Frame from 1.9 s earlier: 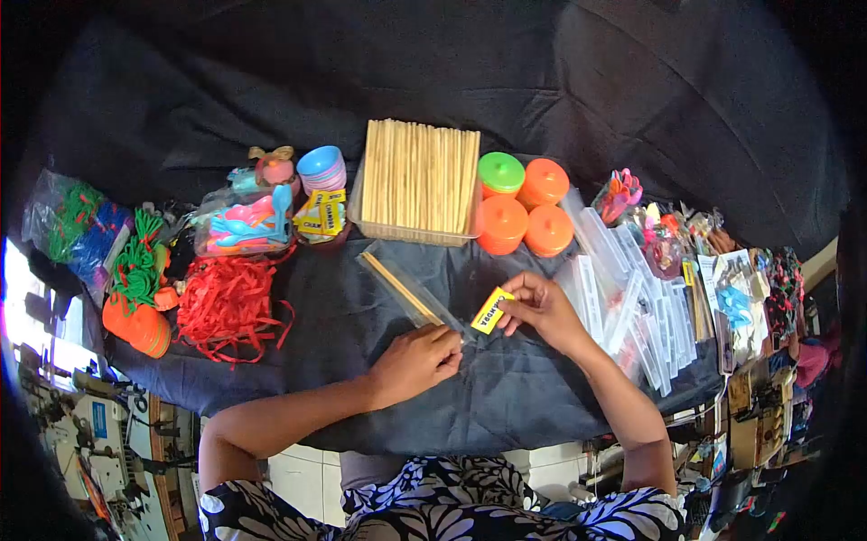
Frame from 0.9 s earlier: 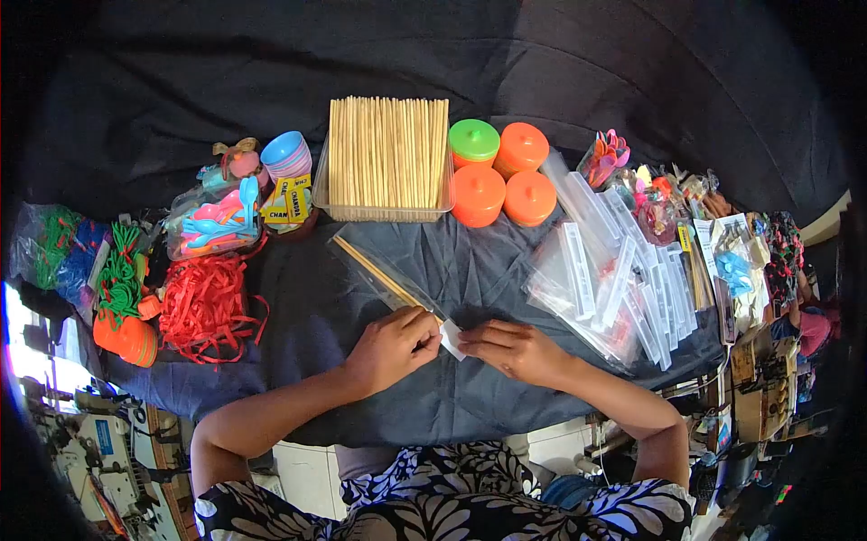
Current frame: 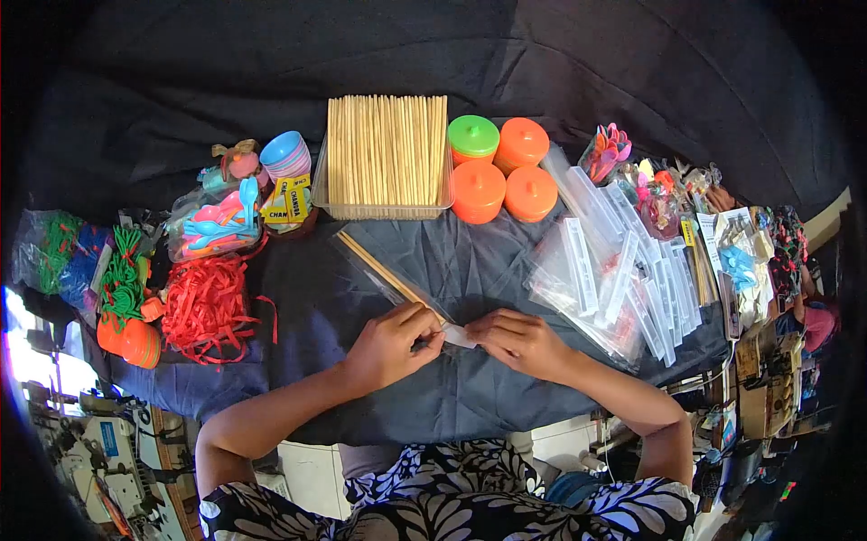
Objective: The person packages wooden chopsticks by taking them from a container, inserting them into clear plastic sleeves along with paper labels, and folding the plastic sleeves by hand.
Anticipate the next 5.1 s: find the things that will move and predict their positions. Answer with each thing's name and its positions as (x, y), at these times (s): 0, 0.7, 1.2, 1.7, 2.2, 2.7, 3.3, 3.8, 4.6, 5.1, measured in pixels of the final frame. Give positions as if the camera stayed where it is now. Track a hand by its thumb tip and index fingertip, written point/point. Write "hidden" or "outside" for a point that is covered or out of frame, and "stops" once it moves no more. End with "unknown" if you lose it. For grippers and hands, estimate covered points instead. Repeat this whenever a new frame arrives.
yellow paper label: (459, 335) (455, 338) (457, 335) (456, 329) (444, 330) (430, 326) (413, 318) (410, 314) (420, 316) (413, 309)
left hand: (437, 338)/(432, 331) (413, 315)/(429, 302) (412, 316)/(426, 300) (415, 324)/(427, 310) (421, 342)/(424, 333) (411, 371)/(422, 345) (411, 383)/(423, 347) (408, 381)/(425, 345) (402, 343)/(416, 323) (416, 351)/(424, 335)
right hand: (481, 346)/(476, 339) (486, 348)/(476, 341) (491, 346)/(476, 337) (489, 346)/(478, 331) (477, 344)/(457, 329) (475, 349)/(459, 333) (475, 353)/(442, 333) (471, 348)/(436, 333) (465, 328)/(447, 321) (453, 326)/(455, 311)

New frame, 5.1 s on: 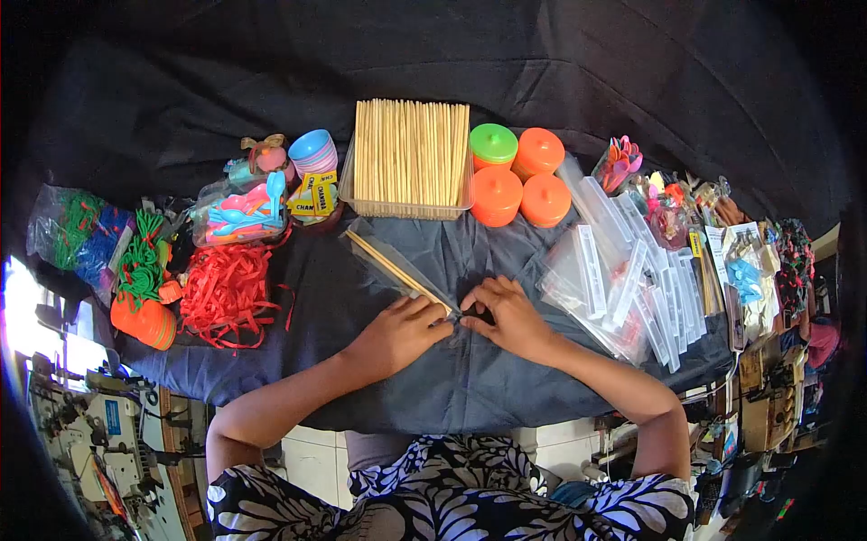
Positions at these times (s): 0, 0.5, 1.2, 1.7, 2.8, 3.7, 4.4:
clear sleeve with chopsticks: (400, 270) (402, 269) (451, 251) (468, 233) (457, 237) (710, 225) (698, 249)
yellow paper label: (431, 303) (435, 313) (449, 222) (463, 200) (454, 197) (713, 204) hidden
left hand: (432, 342)/(440, 328) (435, 339)/(450, 321) (441, 192)/(438, 183) (446, 165)/(429, 144) (442, 167)/(437, 164) (477, 277)/(483, 265) (453, 308)/(457, 299)
right hand: (467, 321)/(470, 307) (467, 315)/(473, 311) (472, 193)/(460, 176) (482, 165)/(484, 147) (469, 175)/(467, 167) (706, 215)/(708, 207) (695, 229)/(704, 224)

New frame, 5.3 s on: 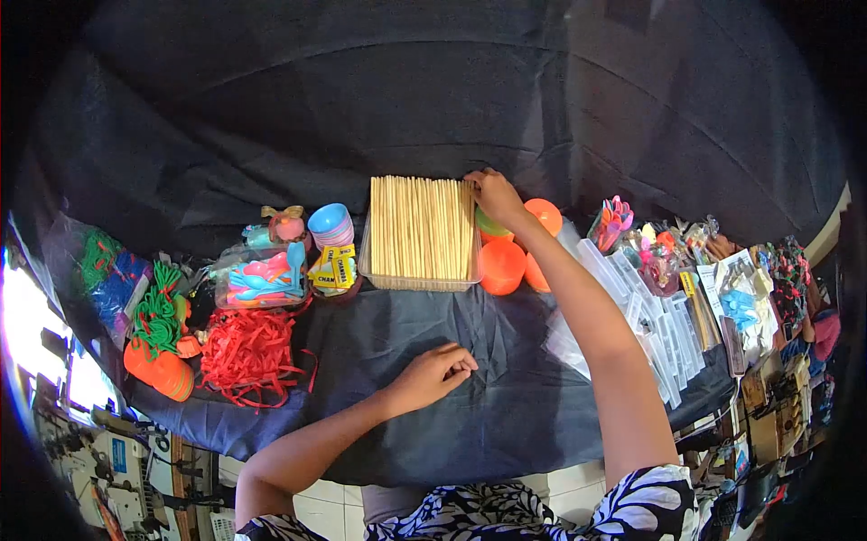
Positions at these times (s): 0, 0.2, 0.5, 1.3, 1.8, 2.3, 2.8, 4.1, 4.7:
wooden chopstick: hidden (472, 226) (470, 222) (460, 373) stops
wooden chopstick: hidden hidden hidden hidden hidden (431, 201) (459, 211) (456, 375) (446, 370)
left hand: (468, 376)/(469, 369) (468, 376)/(469, 369) (469, 376)/(469, 369) (437, 277)/(438, 265) (428, 191)/(424, 175) (433, 178)/(432, 162) (456, 184)/(455, 176) (446, 401)/(457, 382) (451, 377)/(446, 358)
right hand: (471, 191)/(464, 177) (469, 187)/(465, 177) (469, 183)/(472, 171) (452, 320)/(453, 305) (449, 325)/(451, 312) (449, 327)/(449, 313) stops

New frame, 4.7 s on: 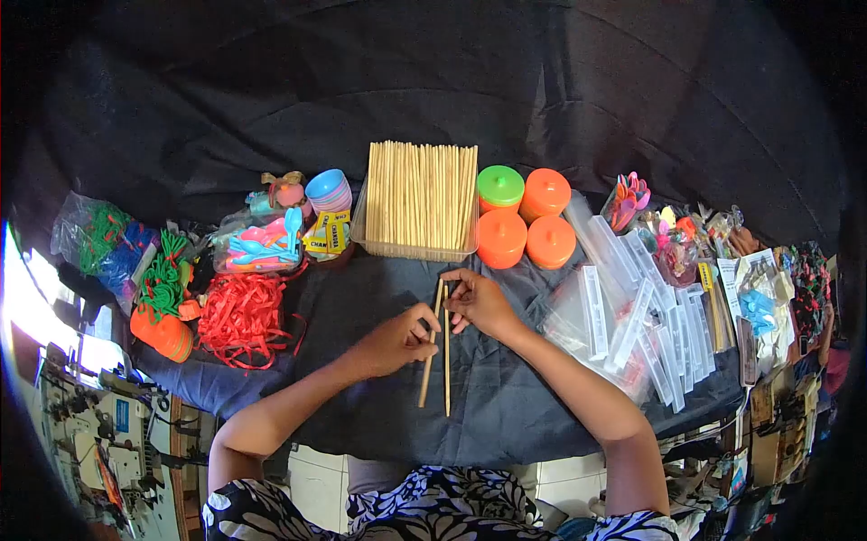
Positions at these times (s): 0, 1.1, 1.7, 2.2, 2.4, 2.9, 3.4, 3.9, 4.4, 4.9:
wooden chopstick: (431, 344) (411, 190) hidden hidden hidden hidden hidden hidden hidden hidden
wooden chopstick: hidden hidden (425, 192) (419, 204) (424, 311) (441, 349) stops
clear plastic sleeve: hidden hidden hidden hidden hidden hidden hidden (617, 238) (575, 228) (420, 317)
left hand: (435, 351)/(432, 331) (421, 161)/(416, 137) (426, 158)/(423, 139) (416, 177)/(411, 161) (405, 381)/(420, 375) (421, 409)/(443, 403) (429, 382)/(447, 374) (432, 364)/(444, 358) (423, 331)/(432, 317) (381, 288)/(369, 253)
right hand: (443, 305)/(442, 279) (441, 306)/(441, 279) (441, 305)/(441, 281) (443, 305)/(443, 281) (443, 304)/(443, 282) (461, 296)/(461, 281) (600, 258)/(608, 256) (608, 254)/(614, 252) (566, 258)/(572, 252) (435, 332)/(430, 322)

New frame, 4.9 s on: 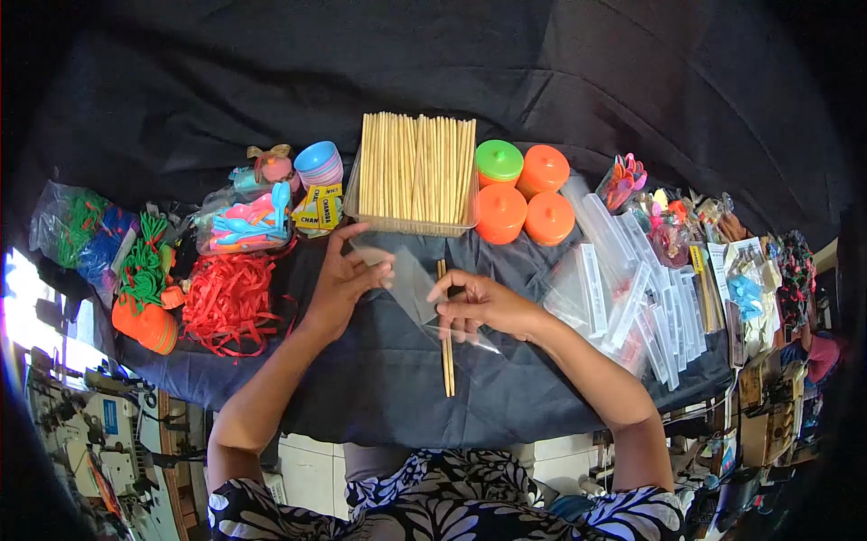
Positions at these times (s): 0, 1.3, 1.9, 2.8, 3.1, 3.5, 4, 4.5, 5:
wooden chopstick: (448, 330) (476, 328) (480, 338) (460, 334) (464, 322) (463, 316) (461, 314) (448, 320) (445, 321)
wooden chopstick: (443, 330) (473, 326) (480, 336) (460, 330) (464, 318) (464, 312) (462, 310) (451, 315) (450, 317)
clear plastic sleeve: (423, 295) (422, 336) (367, 295) (375, 306) (390, 293) (393, 288) (392, 294) (389, 309) (399, 309)
left hand: (381, 264)/(366, 227) (427, 351)/(430, 333) (418, 343)/(417, 325) (436, 328)/(435, 320) (431, 343)/(442, 323) (424, 328)/(443, 315) (431, 338)/(440, 329) (431, 349)/(443, 341) (432, 358)/(445, 349)
right hand: (440, 310)/(433, 300) (510, 314)/(510, 304) (516, 335)/(516, 332) (491, 339)/(490, 333) (488, 329)/(489, 323) (486, 325)/(486, 319) (485, 321)/(486, 317) (503, 340)/(491, 318) (511, 347)/(501, 328)

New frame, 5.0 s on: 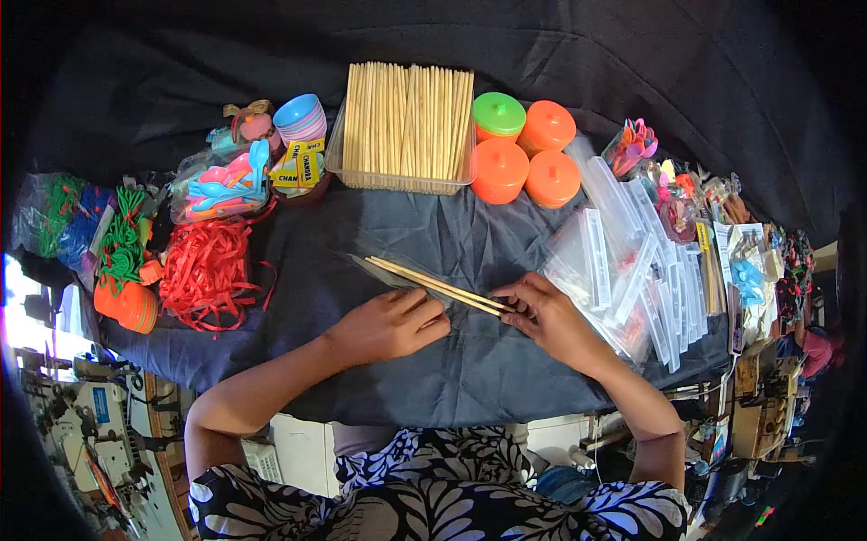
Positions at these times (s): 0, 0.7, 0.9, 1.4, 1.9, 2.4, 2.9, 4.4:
wooden chopstick: (436, 288) (406, 275) (406, 275) (387, 257) (378, 252) (378, 252) (378, 252) (391, 253)
wooden chopstick: (442, 284) (407, 271) (407, 271) (389, 252) (381, 248) (381, 248) (381, 248) (394, 249)
clear plastic sleeve: (386, 275) (393, 268) (398, 269) (381, 256) (377, 254) (377, 254) (377, 254) (388, 257)
yellow paper label: hidden (310, 166) (310, 166) (310, 166) (310, 166) (301, 163) (352, 181) (451, 305)
right hand: (509, 320)/(498, 298) (482, 316)/(474, 299) (477, 322)/(473, 306) (451, 311)/(459, 295) (355, 198)/(345, 185) (305, 169)/(296, 153) (369, 166)/(374, 157) (485, 327)/(476, 316)

